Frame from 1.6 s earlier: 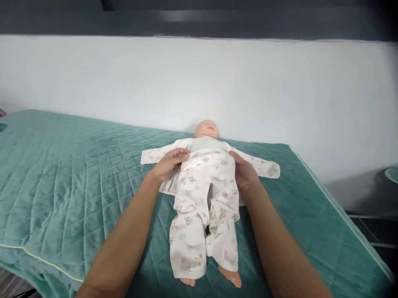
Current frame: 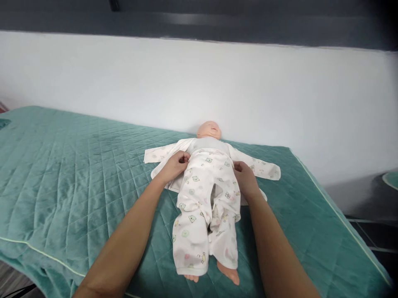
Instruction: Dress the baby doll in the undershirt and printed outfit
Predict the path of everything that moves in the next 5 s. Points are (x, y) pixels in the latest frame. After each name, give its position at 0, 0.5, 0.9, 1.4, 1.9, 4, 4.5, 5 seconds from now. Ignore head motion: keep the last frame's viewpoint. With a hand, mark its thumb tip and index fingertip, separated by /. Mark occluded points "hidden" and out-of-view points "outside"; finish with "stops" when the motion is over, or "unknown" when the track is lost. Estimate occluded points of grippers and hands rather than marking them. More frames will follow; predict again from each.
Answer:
white printed baby pants: (207, 199) (204, 201) (205, 201) (206, 203) (204, 205) (207, 207) (198, 208) (199, 209)
left hand: (191, 163)/(191, 161) (184, 158)/(183, 159) (193, 162)/(194, 164) (192, 162)/(196, 156) (194, 168)/(197, 154) (197, 158)/(201, 159) unknown
right hand: (227, 167)/(229, 166) (228, 167)/(225, 168) (223, 168)/(220, 164) (223, 168)/(222, 159) (223, 172)/(220, 162) (223, 166)/(221, 158) (218, 172)/(216, 165) (223, 166)/(219, 165)

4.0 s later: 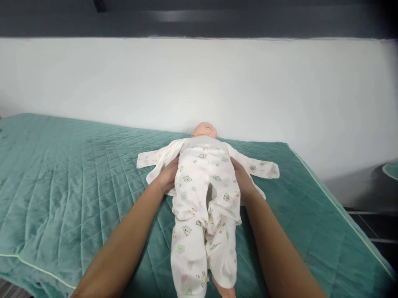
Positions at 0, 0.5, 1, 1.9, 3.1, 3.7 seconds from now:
white printed baby pants: (204, 209) (196, 209) (196, 211) (195, 212) (201, 208) (203, 205)
right hand: (218, 165)/(217, 157) (215, 172)/(212, 164) (219, 165)/(215, 165) (221, 156)/(216, 156) (213, 144)/(215, 149) (213, 143)/(215, 148)

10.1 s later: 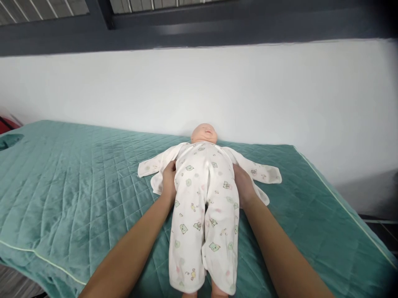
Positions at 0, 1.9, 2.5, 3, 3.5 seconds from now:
right hand: (228, 161)/(220, 164) (204, 272)/(193, 265) (236, 297)/(233, 274) (230, 277)/(223, 276) (232, 283)/(233, 273)

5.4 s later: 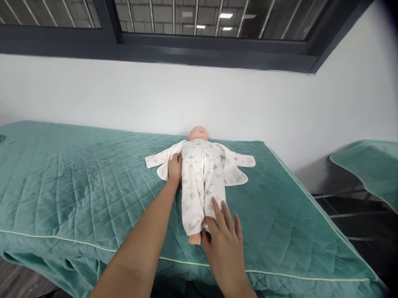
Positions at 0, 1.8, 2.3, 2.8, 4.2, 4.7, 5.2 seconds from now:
white printed baby shirt: (229, 161) (229, 161) (229, 161) (229, 161) (226, 164) (202, 157) (202, 167)
left hand: (180, 156)/(184, 155) (196, 185)/(196, 175) unknown
right hand: (209, 226)/(206, 225) (215, 185)/(211, 183) (212, 192)/(210, 189) (212, 191)/(209, 188) (235, 177)/(238, 182) (213, 185)/(208, 187) (203, 142)/(208, 145)

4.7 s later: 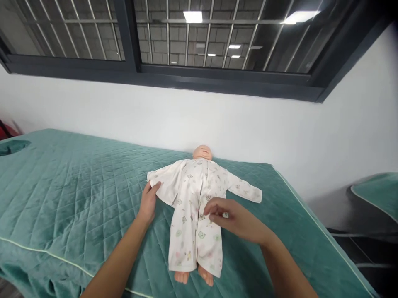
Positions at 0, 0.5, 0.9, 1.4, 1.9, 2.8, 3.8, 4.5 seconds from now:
white printed baby shirt: (202, 180) (202, 191) (201, 189) (203, 190) (202, 190) (202, 193) (203, 191) (203, 189)
left hand: (162, 181)/(162, 180) (200, 174)/(200, 178) (202, 160)/(202, 161) (204, 158)/(204, 160) (204, 158)/(203, 160) (200, 164)/(203, 158) (198, 162)/(205, 162) (197, 169)/(206, 168)
right hand: (212, 213)/(207, 215) (205, 162)/(210, 166) (210, 162)/(209, 166) (210, 160)/(206, 159) (206, 161)/(203, 160) (205, 165)/(204, 162) (212, 165)/(204, 164) (211, 170)/(208, 167)

